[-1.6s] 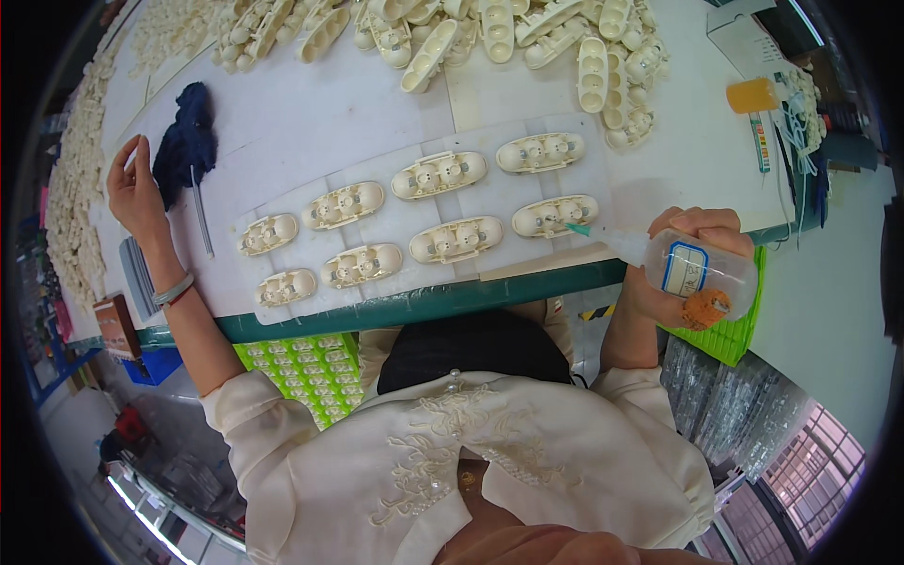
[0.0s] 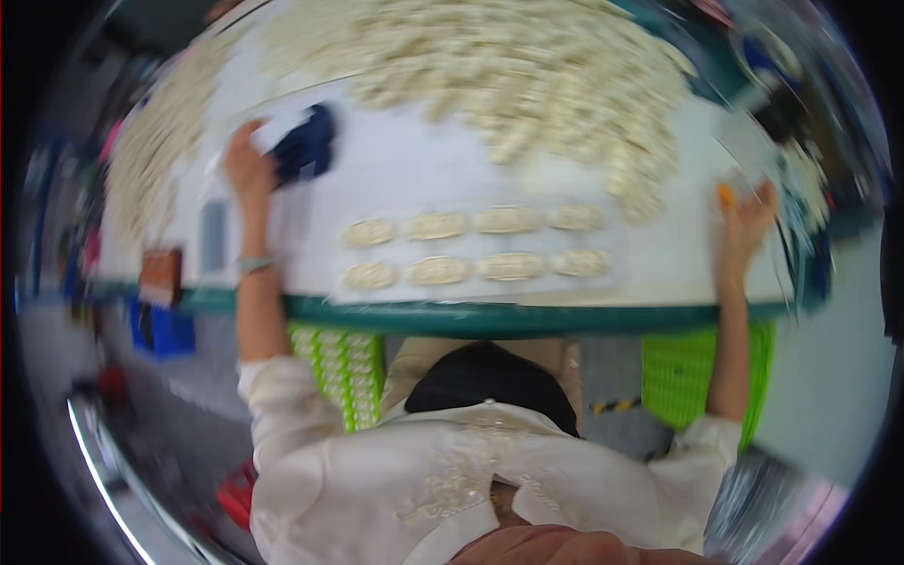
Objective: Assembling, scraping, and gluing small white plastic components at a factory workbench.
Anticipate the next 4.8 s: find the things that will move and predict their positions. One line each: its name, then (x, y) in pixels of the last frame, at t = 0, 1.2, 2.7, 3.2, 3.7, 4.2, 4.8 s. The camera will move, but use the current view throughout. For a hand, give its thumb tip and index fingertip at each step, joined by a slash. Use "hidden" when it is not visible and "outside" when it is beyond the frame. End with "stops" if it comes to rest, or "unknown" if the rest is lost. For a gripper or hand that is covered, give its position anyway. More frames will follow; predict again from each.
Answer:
clear plastic glue bottle with needle tip: (737, 192) (719, 185) stops
thin grey pen-like tool: hidden (427, 302) (554, 167) (575, 170) (556, 165) (539, 160) (535, 172)
left hand: (246, 135)/(260, 119) (411, 328)/(411, 309) (574, 182)/(575, 173) (594, 205)/(592, 187) (580, 172)/(576, 155) (564, 210)/(562, 193) (558, 211)/(560, 203)
right hand: (723, 194)/(758, 182) (450, 309)/(430, 282) (595, 228)/(588, 212) (605, 225)/(591, 210) (594, 198)/(594, 208) (593, 209)/(586, 211) (603, 207)/(585, 207)

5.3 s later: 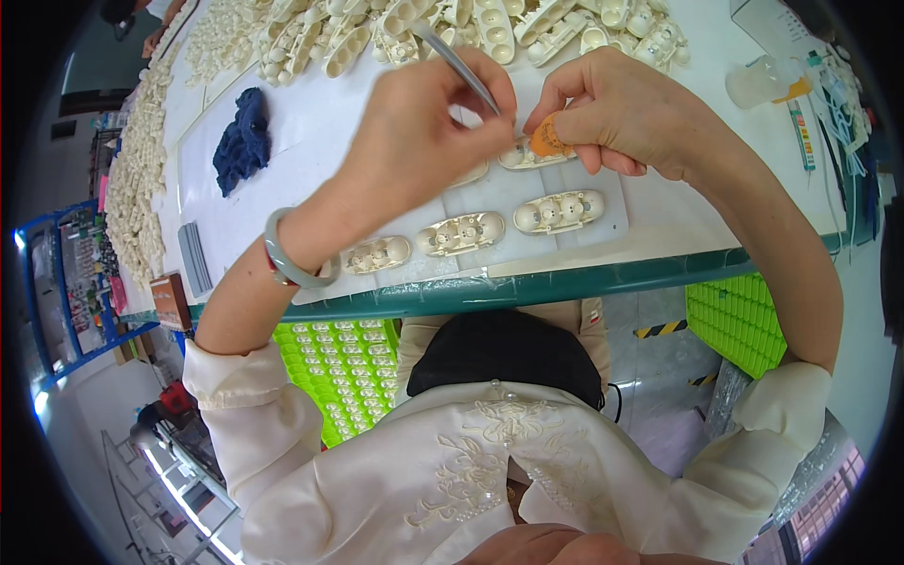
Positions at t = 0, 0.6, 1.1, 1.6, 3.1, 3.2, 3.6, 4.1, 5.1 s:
thin grey pen-like tool: (460, 71) (410, 116) (428, 124) (407, 115) (400, 133) (399, 133) (369, 139) (339, 145) (342, 159)
left hand: (508, 126)/(503, 106) (457, 161)/(447, 149) (449, 168)/(450, 156) (444, 164)/(442, 150) (431, 168)/(419, 157) (430, 169)/(418, 157) (333, 96)/(319, 89) (380, 179)/(374, 167) (372, 184)/(361, 181)
right hand: (554, 137)/(549, 145) (566, 137)/(558, 138) (522, 134)/(518, 130) (483, 158)/(489, 160) (458, 143)/(465, 150) (457, 144)/(463, 151) (435, 148)/(448, 153) (442, 153)/(463, 152) (468, 137)/(480, 135)

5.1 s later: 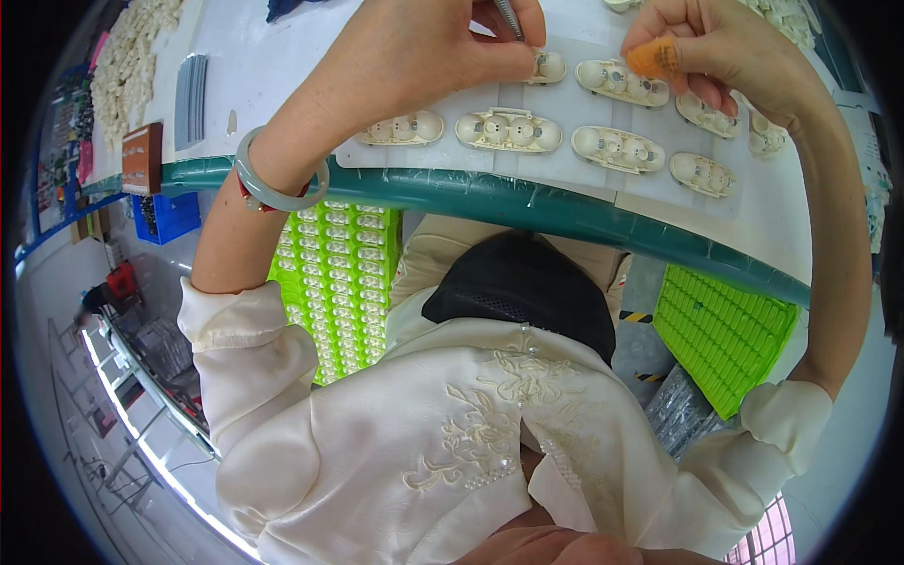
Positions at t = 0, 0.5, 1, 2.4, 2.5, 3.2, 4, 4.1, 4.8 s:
thin grey pen-like tool: (506, 13) (505, 23) (470, 22) (360, 25) (362, 24) (383, 15) (327, 23) (321, 33) hidden
left hand: (528, 56)/(518, 46) (526, 60)/(520, 43) (493, 47)/(478, 44) (409, 52)/(402, 42) (410, 54)/(405, 45) (411, 53)/(400, 42) (347, 25)/(328, 21) (353, 31)/(338, 24) (369, 49)/(357, 45)
right hand: (643, 66)/(643, 70) (553, 49)/(565, 69) (543, 47)/(558, 57) (513, 39)/(518, 51) (518, 39)/(517, 50) (528, 47)/(522, 53) (419, 50)/(434, 56) (419, 49)/(436, 53) (427, 29)/(443, 34)

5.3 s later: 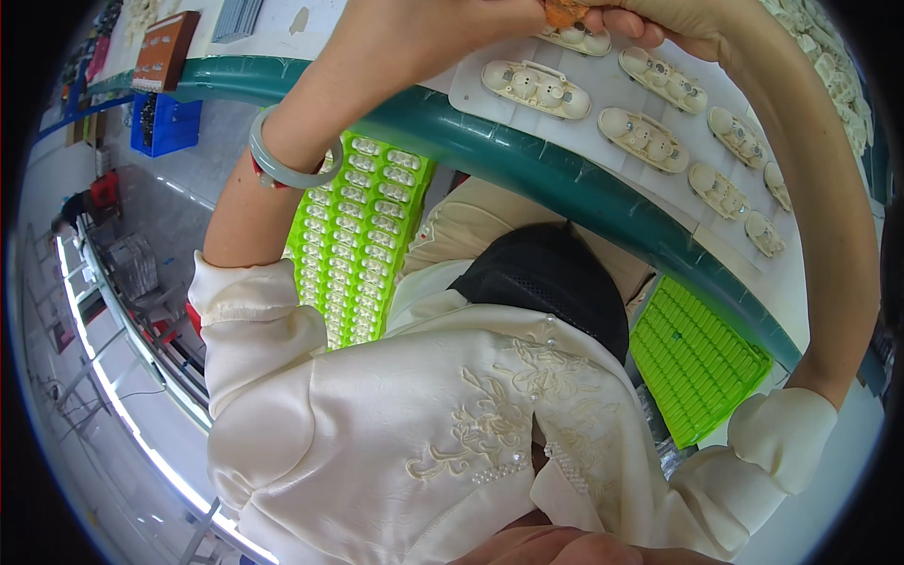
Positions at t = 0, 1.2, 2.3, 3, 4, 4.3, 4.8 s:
thin grey pen-like tool: hidden (368, 58) outside outside outside outside (374, 21)
left hand: outside (409, 67)/(407, 44) outside (538, 7)/outside (502, 0)/outside outside (424, 18)/(408, 5)
right hand: outside/(563, 12) outside/(577, 10) (584, 42)/(572, 21) (586, 40)/(573, 13) outside/(564, 20) outside/(570, 18) (548, 9)/(578, 15)

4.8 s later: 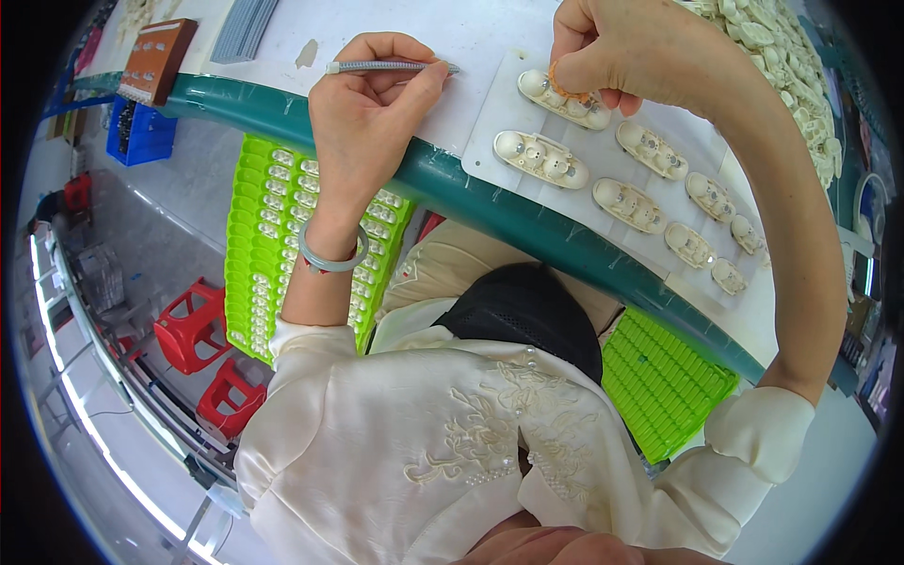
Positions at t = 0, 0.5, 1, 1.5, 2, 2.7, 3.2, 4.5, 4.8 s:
thin grey pen-like tool: (390, 66) (385, 72) (379, 74) (374, 71) (379, 70) (702, 235) (740, 229) stops
left hand: (440, 70)/(425, 54) (432, 73)/(415, 56) (421, 69)/(407, 58) (412, 67)/(399, 57) (421, 70)/(405, 56) (710, 274)/(722, 248) (727, 271)/(735, 252) (734, 266)/(745, 244) (730, 275)/(736, 255)
right hand: (564, 80)/(588, 88) (539, 76)/(553, 80) (524, 78)/(536, 81) (531, 76)/(537, 83) (563, 63)/(587, 67) (727, 302)/(744, 267) (713, 287)/(721, 262) (739, 268)/(727, 274) (740, 267)/(727, 265)

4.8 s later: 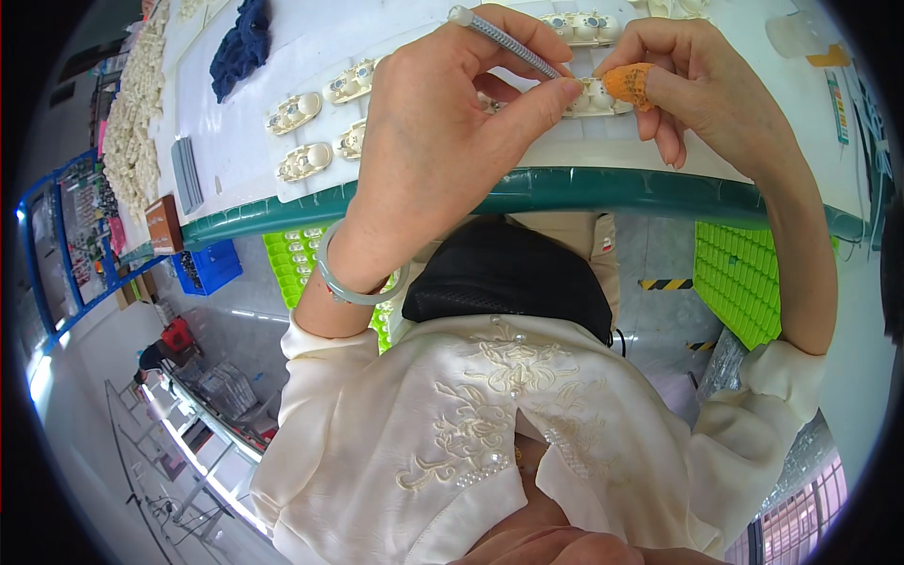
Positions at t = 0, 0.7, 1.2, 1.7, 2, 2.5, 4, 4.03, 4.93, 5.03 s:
thin grey pen-like tool: (511, 45) (507, 60) (503, 77) (413, 88) (409, 84) (424, 88) (390, 115) (391, 113) (370, 127) (300, 134)
left hand: (569, 94)/(556, 66) (552, 93)/(540, 82) (534, 93)/(536, 78) (472, 106)/(459, 82) (476, 102)/(462, 98) (480, 103)/(466, 96) (444, 119)/(430, 109) (443, 118)/(429, 108) (418, 128)/(404, 111) (351, 116)/(331, 102)
right hand: (623, 74)/(609, 86) (633, 81)/(606, 87) (592, 85)/(584, 97) (593, 77)/(594, 89) (593, 77)/(590, 85) (608, 76)/(588, 81) (497, 87)/(520, 106) (496, 87)/(518, 106) (463, 94)/(482, 112) (470, 101)/(478, 114)

